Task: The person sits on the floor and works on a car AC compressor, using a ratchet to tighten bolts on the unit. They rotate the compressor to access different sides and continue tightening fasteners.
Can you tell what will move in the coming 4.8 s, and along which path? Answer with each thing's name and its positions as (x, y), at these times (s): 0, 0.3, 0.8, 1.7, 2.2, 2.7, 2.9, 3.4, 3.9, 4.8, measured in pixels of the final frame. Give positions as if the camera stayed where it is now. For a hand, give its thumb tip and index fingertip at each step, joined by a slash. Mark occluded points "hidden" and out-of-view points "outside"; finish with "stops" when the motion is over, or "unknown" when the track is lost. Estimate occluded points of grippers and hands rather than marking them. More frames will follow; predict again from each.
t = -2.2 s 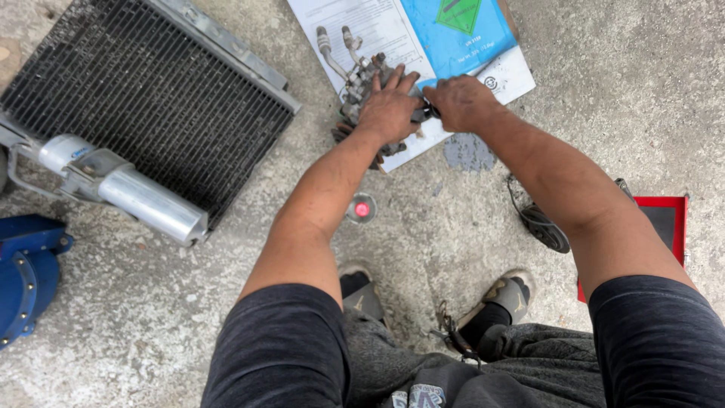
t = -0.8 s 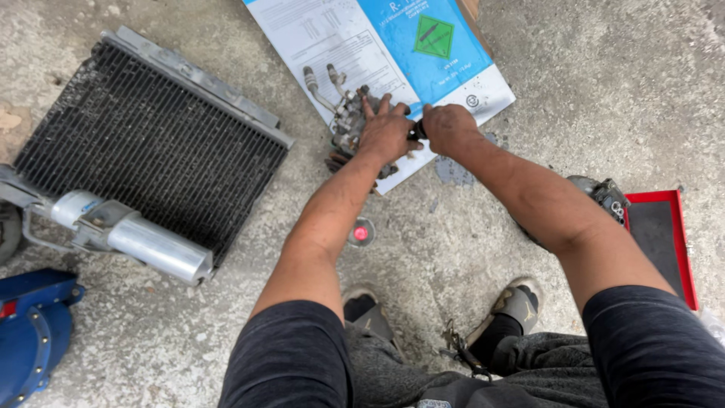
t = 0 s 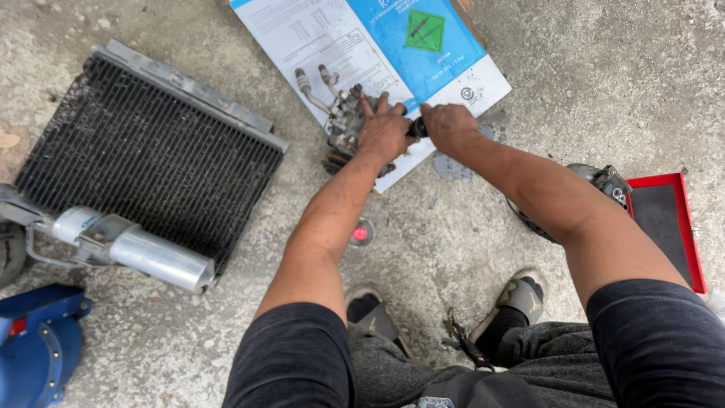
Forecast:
black-handled ratchet wrench: (453, 138) (442, 168) (441, 169) (436, 170) (446, 143) (445, 140) (442, 169) (437, 173) (440, 173) (445, 138)
right hand: (431, 128)/(429, 115) (430, 149)/(437, 143) (426, 145)/(430, 131) (412, 145)/(422, 143) (416, 137)/(425, 129) (419, 137)/(430, 125) (425, 150)/(435, 144) (413, 149)/(426, 146) (416, 145)/(427, 141) (420, 139)/(428, 132)

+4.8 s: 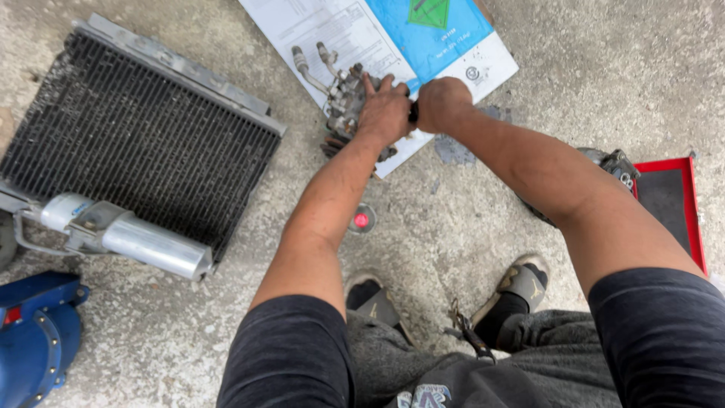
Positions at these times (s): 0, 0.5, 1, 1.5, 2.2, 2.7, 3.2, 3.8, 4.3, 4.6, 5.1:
black-handled ratchet wrench: (449, 120) (449, 119) (448, 119) (447, 116) (442, 155) (432, 160) (444, 153) (444, 152) (437, 157) (445, 107) (442, 72)
right hand: (423, 121)/(431, 114) (418, 120)/(431, 107) (417, 117)/(431, 107) (423, 118)/(431, 102) (420, 130)/(433, 123) (415, 132)/(431, 128) (412, 127)/(426, 124) (417, 125)/(429, 123) (418, 133)/(433, 124) (428, 113)/(428, 98) (430, 108)/(425, 92)

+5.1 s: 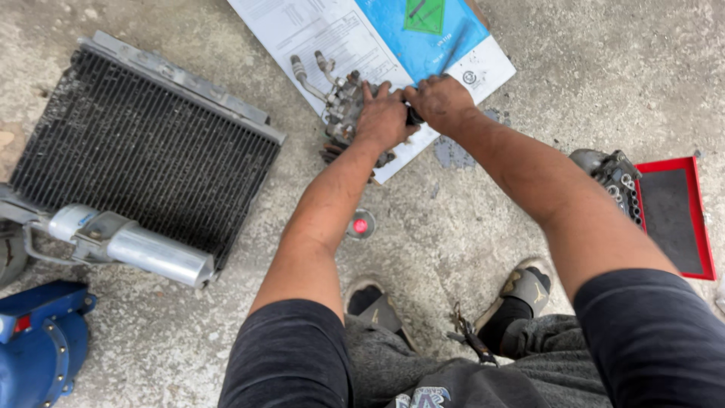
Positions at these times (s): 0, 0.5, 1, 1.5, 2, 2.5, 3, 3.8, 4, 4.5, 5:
black-handled ratchet wrench: (439, 77) (445, 78) (435, 69) (441, 71) (444, 74) (458, 107) (460, 130) (455, 122) (445, 157) (438, 163) (429, 166)
right hand: (429, 113)/(423, 97) (427, 106)/(426, 98) (427, 107)/(421, 90) (428, 101)/(426, 90) (430, 105)/(428, 91) (433, 114)/(435, 104) (433, 125)/(439, 116) (436, 116)/(439, 111) (437, 139)/(447, 135) (431, 140)/(439, 136) (426, 147)/(438, 141)

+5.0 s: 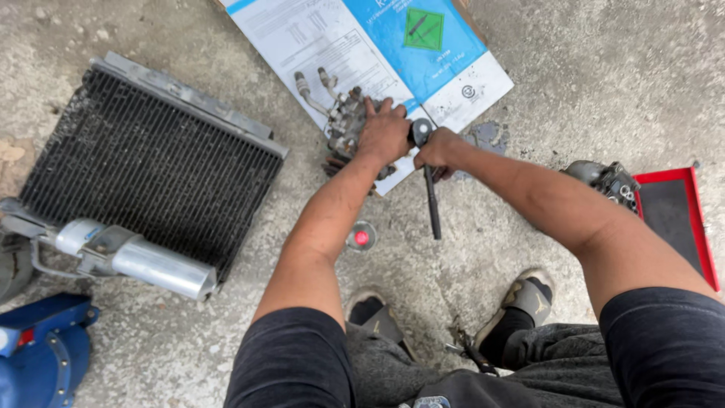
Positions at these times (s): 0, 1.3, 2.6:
black-handled ratchet wrench: (429, 178) (452, 106) (452, 104)
left hand: (414, 141)/(406, 133) (414, 146)/(409, 137) (397, 195)/(395, 147)
right hand: (427, 159)/(438, 153) (439, 123)/(438, 111) (453, 112)/(464, 90)

